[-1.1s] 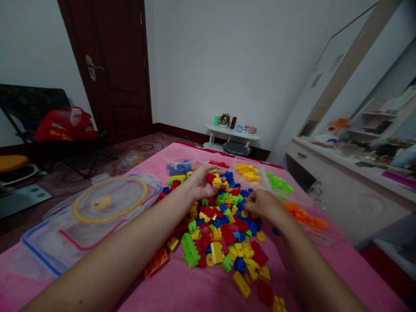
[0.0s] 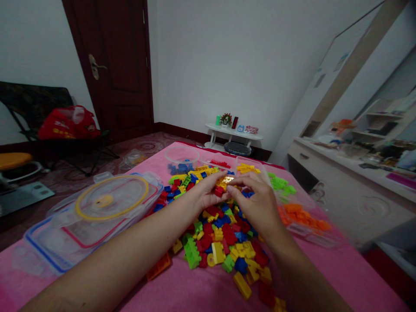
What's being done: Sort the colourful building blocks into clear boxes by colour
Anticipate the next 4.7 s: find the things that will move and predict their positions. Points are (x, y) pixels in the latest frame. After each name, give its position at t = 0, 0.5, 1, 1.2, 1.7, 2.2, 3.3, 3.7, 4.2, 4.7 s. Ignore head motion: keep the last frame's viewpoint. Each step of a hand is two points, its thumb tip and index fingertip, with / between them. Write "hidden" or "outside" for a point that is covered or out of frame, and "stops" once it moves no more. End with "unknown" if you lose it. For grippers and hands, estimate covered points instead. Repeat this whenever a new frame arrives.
handful of yellow blocks: (224, 183) (220, 180) (230, 181) (236, 190) (248, 192) (249, 173) stops
long orange block: (159, 267) (159, 267) (159, 267) (159, 267) (159, 267) (159, 267) (213, 203) (206, 209) stops
left hand: (230, 173)/(232, 175) (225, 171)/(227, 172) (242, 174)/(241, 182) (252, 188)/(250, 193) (208, 142)/(221, 153) (191, 144)/(194, 142) (201, 147)/(202, 147) (204, 176)/(197, 173) (188, 193)/(195, 191) (223, 183)/(230, 177)
right hand: (231, 186)/(230, 184) (223, 196)/(224, 191) (237, 179)/(224, 181) (238, 185)/(233, 182) (258, 181)/(248, 174) unknown

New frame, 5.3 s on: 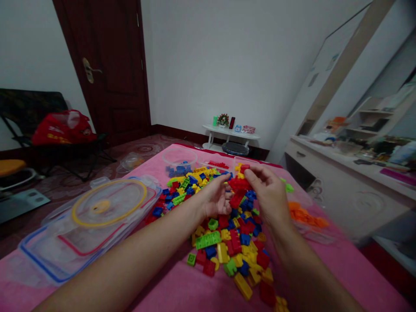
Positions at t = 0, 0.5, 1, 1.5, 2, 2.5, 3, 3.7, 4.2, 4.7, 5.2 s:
handful of red blocks: (238, 186) (235, 192) (230, 194) (228, 190) (225, 193) (212, 208) (213, 194) (245, 202) (235, 160) (217, 163) (217, 163)
right hand: (246, 172)/(246, 168) (239, 178)/(238, 174) (238, 190)/(231, 172) (239, 190)/(231, 185) (246, 189)/(244, 186) (256, 217)/(243, 211) (235, 197)/(238, 198) (243, 181)/(242, 183) (239, 148)/(235, 151) (224, 140)/(219, 149) (221, 172)/(219, 171)

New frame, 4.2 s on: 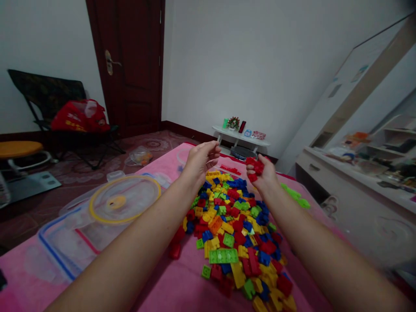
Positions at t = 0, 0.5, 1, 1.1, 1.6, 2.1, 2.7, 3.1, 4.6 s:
long green block: (224, 256) (224, 256) (224, 256) (224, 256) (224, 256) (224, 256) (224, 256) (224, 256) (229, 184)
handful of red blocks: (255, 168) (231, 169) stops
left hand: (218, 141)/(219, 143) (211, 142)/(212, 144) (221, 154)/(223, 157) (230, 165)/(230, 168) (216, 180)/(219, 179) (222, 213)/(226, 208) (223, 196)/(225, 196) (242, 185)/(240, 189) (234, 175)/(240, 180)
right hand: (259, 156)/(255, 159) (241, 145)/(235, 154) (238, 179)/(235, 177) (237, 196)/(231, 185) (249, 212)/(238, 197) (241, 212)/(234, 203) (245, 203)/(238, 200) (240, 211)/(236, 205) (259, 218)/(258, 213)

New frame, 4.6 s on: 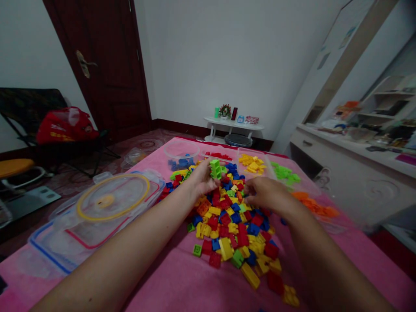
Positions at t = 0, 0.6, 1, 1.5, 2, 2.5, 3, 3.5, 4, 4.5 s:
long green block: (215, 169) (227, 155) (241, 180) hidden hidden hidden hidden hidden hidden hidden
handful of green blocks: (216, 174) (224, 153) (242, 181) (269, 176) (288, 173) stops
left hand: (218, 159)/(225, 163) (241, 158)/(237, 146) (257, 180)/(259, 177) (248, 173)/(246, 154) (237, 187)/(237, 177) (236, 189)/(236, 183) (234, 191)/(236, 184) (234, 192)/(236, 185) stops
right hand: (247, 196)/(246, 193) (242, 165)/(232, 164) unknown

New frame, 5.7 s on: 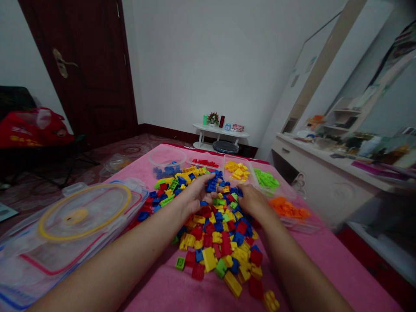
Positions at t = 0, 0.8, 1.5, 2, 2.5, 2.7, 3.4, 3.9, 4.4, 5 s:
handful of blue blocks: (211, 185) (217, 183) (203, 180) (165, 143) (168, 169) stops
handful of red blocks: hidden hidden hidden hidden hidden hidden (204, 180) (204, 199) (209, 182) (211, 176)
left hand: (216, 174)/(221, 181) (227, 179)/(225, 188) (206, 167)/(212, 172) (172, 140)/(169, 148) (210, 170)/(212, 169) (210, 186)/(216, 187) (209, 188)/(209, 191) (199, 209)/(208, 201) (213, 188)/(214, 184) (204, 175)/(211, 171)
right hand: (240, 195)/(238, 187) (239, 200)/(237, 195) (228, 173)/(227, 170) (247, 165)/(244, 166) (235, 196)/(226, 192) (232, 200)/(224, 194) (248, 232)/(238, 224) (244, 236)/(238, 231) (236, 233)/(234, 229) (230, 241)/(228, 235)

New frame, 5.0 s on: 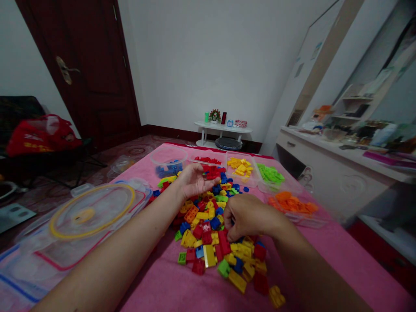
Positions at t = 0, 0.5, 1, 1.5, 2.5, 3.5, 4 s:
handful of red blocks: (212, 172) (215, 181) (216, 185) (199, 145) (201, 158) (201, 158) hidden
left hand: (205, 172)/(212, 168) (212, 178)/(216, 177) (220, 172)/(220, 178) (197, 138)/(199, 139) (204, 195)/(214, 188) (205, 195)/(204, 191) (216, 175)/(214, 170)
right hand: (233, 237)/(231, 231) (230, 186)/(229, 187) (234, 169)/(231, 170) (254, 157)/(252, 159) (224, 199)/(212, 181) (225, 187)/(220, 180) (220, 187)/(222, 189)

